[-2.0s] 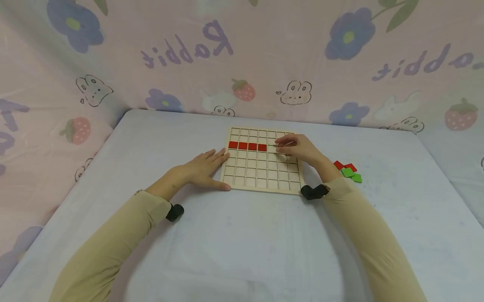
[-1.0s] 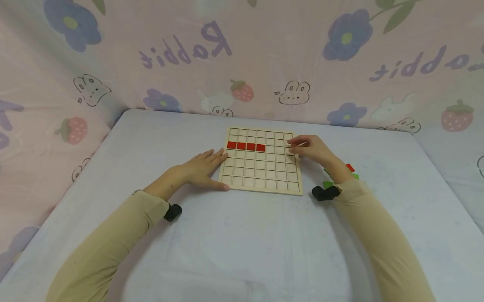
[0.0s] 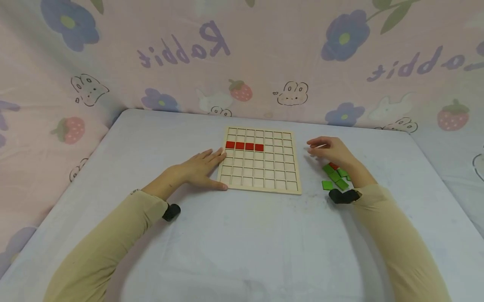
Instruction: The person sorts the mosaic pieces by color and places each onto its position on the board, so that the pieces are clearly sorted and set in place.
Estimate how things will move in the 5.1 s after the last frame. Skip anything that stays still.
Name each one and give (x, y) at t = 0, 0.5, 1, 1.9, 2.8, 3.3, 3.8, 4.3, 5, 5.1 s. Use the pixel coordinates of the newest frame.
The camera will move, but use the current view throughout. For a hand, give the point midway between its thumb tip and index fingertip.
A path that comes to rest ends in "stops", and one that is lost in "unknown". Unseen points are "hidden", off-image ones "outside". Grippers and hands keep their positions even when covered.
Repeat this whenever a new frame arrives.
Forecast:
red square tile: (334, 166) (334, 166) (334, 166) (334, 166) (334, 166) (333, 164) (332, 163) (329, 162) (326, 160) (326, 159)
right hand: (312, 147) (320, 149) (328, 152) (336, 156) (337, 165) (335, 164) (334, 164) (331, 164) (328, 161) (328, 161)

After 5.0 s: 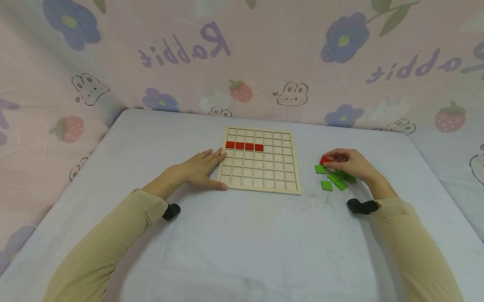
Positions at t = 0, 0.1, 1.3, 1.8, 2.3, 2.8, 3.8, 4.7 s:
red square tile: (325, 160) (325, 159) (313, 156) (306, 154) (299, 152) (292, 151) (280, 149) (273, 149)
right hand: (328, 161) (327, 161) (315, 156) (308, 155) (300, 153) (293, 151) (282, 150) (273, 149)

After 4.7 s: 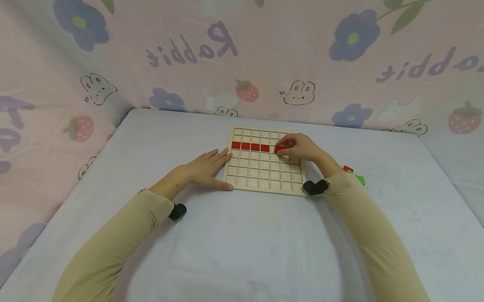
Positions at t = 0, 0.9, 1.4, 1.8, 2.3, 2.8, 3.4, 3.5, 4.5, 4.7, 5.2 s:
right hand: (280, 149) (277, 149) (277, 148) (277, 148) (278, 150) (282, 149) (292, 150) (294, 150) (312, 150) (316, 151) (324, 153)

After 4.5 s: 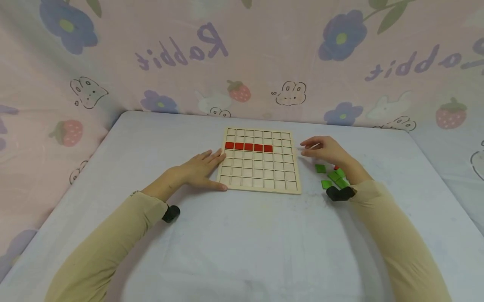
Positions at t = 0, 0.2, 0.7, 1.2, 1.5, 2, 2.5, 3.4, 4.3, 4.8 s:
right hand: (304, 148) (307, 149) (316, 152) (320, 153) (323, 155) (329, 156) (336, 158) (341, 163) (340, 163) (336, 161)

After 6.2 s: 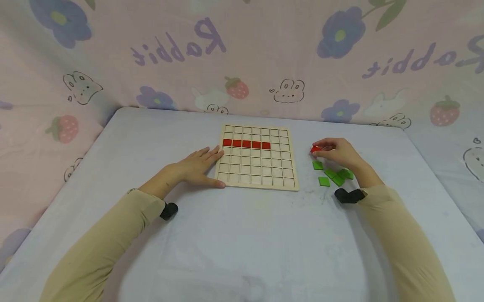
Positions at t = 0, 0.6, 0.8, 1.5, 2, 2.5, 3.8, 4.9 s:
red square tile: (316, 149) (306, 145) (304, 145) (294, 145) (289, 145) (285, 146) (277, 146) (276, 146)
right hand: (317, 149) (307, 146) (305, 145) (295, 145) (289, 145) (286, 146) (277, 146) (279, 145)

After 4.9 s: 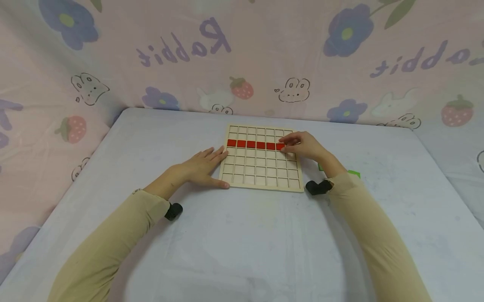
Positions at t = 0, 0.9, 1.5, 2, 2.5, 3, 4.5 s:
right hand: (284, 145) (294, 145) (305, 147) (313, 149) (320, 152) (323, 155) (326, 167)

